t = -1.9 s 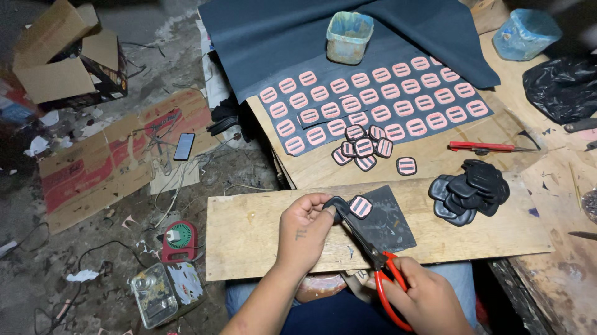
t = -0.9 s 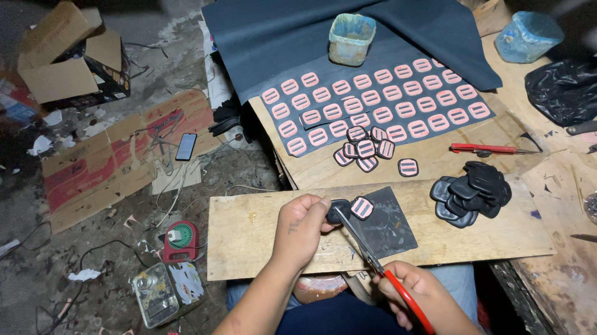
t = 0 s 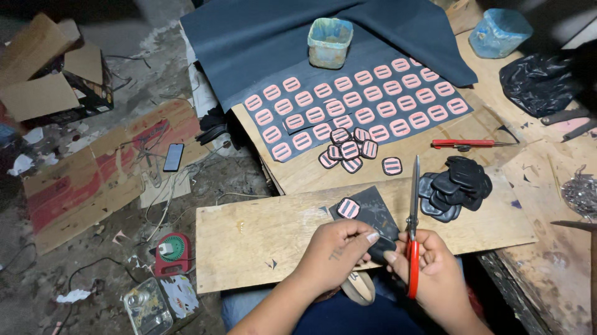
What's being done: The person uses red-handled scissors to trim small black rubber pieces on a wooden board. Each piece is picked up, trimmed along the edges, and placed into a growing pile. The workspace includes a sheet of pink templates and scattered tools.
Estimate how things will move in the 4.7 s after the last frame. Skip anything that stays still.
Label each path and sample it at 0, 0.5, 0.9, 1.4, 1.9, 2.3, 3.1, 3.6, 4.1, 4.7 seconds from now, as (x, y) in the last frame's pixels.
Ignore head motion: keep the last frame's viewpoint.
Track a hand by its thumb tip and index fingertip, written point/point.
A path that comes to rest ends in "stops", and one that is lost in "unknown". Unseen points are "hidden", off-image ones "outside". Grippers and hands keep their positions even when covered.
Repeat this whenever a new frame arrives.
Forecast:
red-handled scissors: (412, 233) (439, 208) (368, 265) (411, 264) (410, 253) (406, 251) (407, 263) (408, 265) (408, 264) (398, 256)
black rubber piece: (381, 248) (480, 192) stops
black rubber piece with pink template: (348, 208) (323, 210) (305, 212) (379, 213) (391, 194) (383, 193) (374, 212) (373, 201) (374, 204) (370, 199)
left hand: (373, 238)/(373, 236) (339, 219)/(337, 206) (301, 208)/(304, 202) (361, 208)/(366, 209) (371, 197)/(374, 199) (363, 193)/(368, 195) (355, 202)/(363, 208) (361, 204)/(359, 201) (363, 210)/(363, 195) (359, 203)/(358, 194)
right hand: (393, 256)/(402, 236) (419, 230)/(440, 221) (380, 281)/(362, 277) (425, 272)/(407, 283) (420, 264)/(410, 272) (413, 263)/(405, 273) (411, 277)/(412, 287) (412, 281)/(409, 286) (409, 282)/(405, 281) (401, 280)/(401, 269)

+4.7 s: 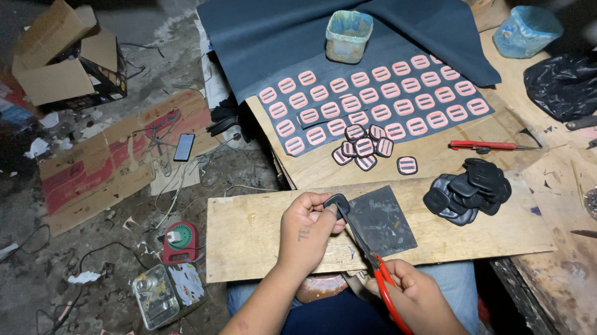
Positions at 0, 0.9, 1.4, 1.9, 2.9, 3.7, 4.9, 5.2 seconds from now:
red-handled scissors: (375, 262) (380, 261) (385, 272) (409, 282) (415, 295) (445, 305) (408, 290) (409, 294)
black rubber piece with pink template: (337, 206) (339, 205) (338, 199) (353, 196) (344, 188) (375, 201) (357, 202) (349, 195)
left hand: (333, 208)/(333, 199) (335, 204)/(335, 196) (323, 194)/(331, 199) (329, 192)/(343, 200) (337, 195)/(332, 186) (353, 194)/(361, 200) (341, 192)/(352, 200) (340, 197)/(343, 191)
right hand: (375, 287)/(377, 276) (381, 285)/(384, 279) (397, 289)/(379, 295) (445, 295)/(400, 313) (422, 321)/(414, 325) (465, 330)/outside (418, 311)/(417, 325) (422, 322)/(422, 332)

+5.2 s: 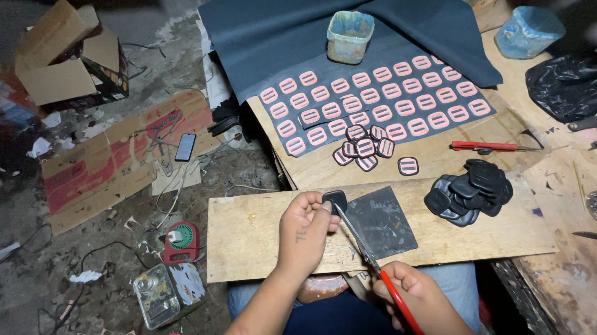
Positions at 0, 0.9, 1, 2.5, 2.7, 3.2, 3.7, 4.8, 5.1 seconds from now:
black rubber piece with pink template: (334, 202) (326, 215) (330, 215) (334, 216) (333, 214) (333, 213) (323, 212) (327, 220) (328, 220)
left hand: (328, 203)/(330, 199) (316, 207)/(324, 211) (319, 207)/(326, 211) (325, 212)/(331, 215) (324, 211)/(330, 213) (322, 209)/(330, 211) (322, 212)/(324, 202) (325, 219)/(322, 214) (325, 219)/(323, 214)
right hand: (381, 283)/(382, 290) (378, 276)/(359, 286) (384, 275)/(361, 286) (366, 284)/(368, 275) (365, 284)/(373, 270) (371, 279)/(369, 282) (369, 287)/(365, 284) (363, 287)/(363, 275) (366, 286)/(365, 276)

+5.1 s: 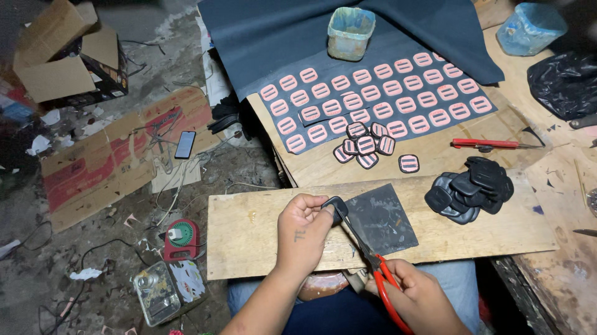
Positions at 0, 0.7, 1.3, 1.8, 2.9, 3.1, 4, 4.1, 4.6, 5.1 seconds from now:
red-handled scissors: (375, 262) (402, 241) (495, 167) (484, 207) (382, 264) (383, 264) (373, 264) stops
black rubber piece with pink template: (335, 208) (369, 219) (427, 197) (484, 176) stops
black rubber piece with pink template: (409, 163) (409, 163) hidden hidden (336, 203) stops
left hand: (331, 208)/(328, 202) (354, 219)/(353, 210) (401, 171)/(416, 157) (396, 168)/(407, 158) (326, 200)/(328, 191) (328, 199)/(328, 192) (329, 201)/(327, 196) (329, 202)/(328, 197) (331, 203)/(329, 197) (325, 196)/(326, 190)
right hand: (377, 287)/(375, 275) (388, 272)/(397, 248) (481, 191)/(509, 180) (459, 233)/(480, 215) (394, 284)/(374, 275) (392, 283)/(372, 278) (380, 280)/(367, 283) (379, 280)/(367, 285) (384, 276)/(372, 284) (391, 280)/(372, 285)

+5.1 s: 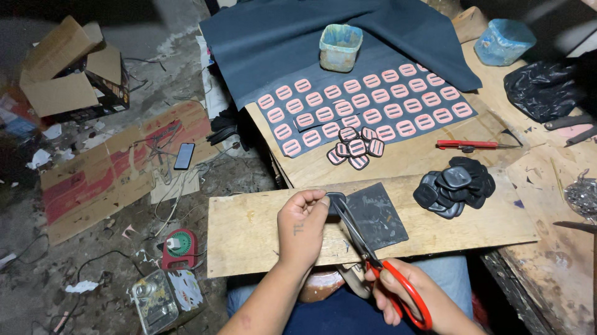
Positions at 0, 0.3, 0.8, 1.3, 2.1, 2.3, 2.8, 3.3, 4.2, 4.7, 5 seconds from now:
black rubber piece with pink template: (336, 203) (333, 205) (332, 211) (332, 209) (333, 209) (334, 210) (333, 209) (330, 206) (333, 214) (332, 218) (331, 209)
left hand: (325, 199)/(326, 194) (323, 200)/(326, 194) (325, 204)/(328, 200) (324, 204)/(324, 195) (329, 211)/(330, 205) (329, 212)/(330, 205) (327, 210)/(329, 205) (325, 211)/(321, 202) (321, 204)/(329, 212) (321, 207)/(325, 212) (325, 212)/(323, 200)
right hand: (385, 273)/(369, 280) (384, 272)/(368, 279) (374, 276)/(375, 287) (373, 282)/(377, 289) (370, 289)/(373, 275) (371, 288)/(372, 274) (373, 284)/(375, 276) (370, 290)/(367, 280) (378, 283)/(375, 289) (377, 288)/(381, 295) (386, 284)/(373, 285)

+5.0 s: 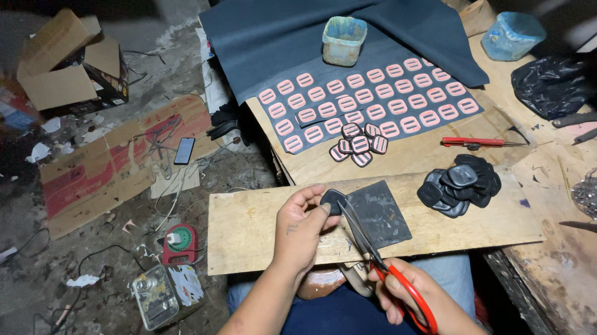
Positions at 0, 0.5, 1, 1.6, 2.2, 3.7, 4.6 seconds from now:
red-handled scissors: (379, 262) (378, 260) (376, 263) (374, 263) (376, 263) (373, 262) (436, 243)
black rubber piece with pink template: (333, 202) (336, 201) (338, 206) (336, 210) (330, 201) (332, 213) (421, 185)
left hand: (327, 205)/(325, 193) (324, 200)/(320, 196) (328, 205)/(328, 200) (326, 205)/(330, 200) (326, 206)/(326, 191) (323, 202)/(327, 212) (414, 179)/(415, 172)
right hand: (387, 278)/(373, 279) (389, 274)/(371, 281) (382, 275)/(370, 282) (377, 278)/(373, 284) (378, 280)/(372, 279) (376, 284)/(379, 285) (428, 258)/(422, 258)

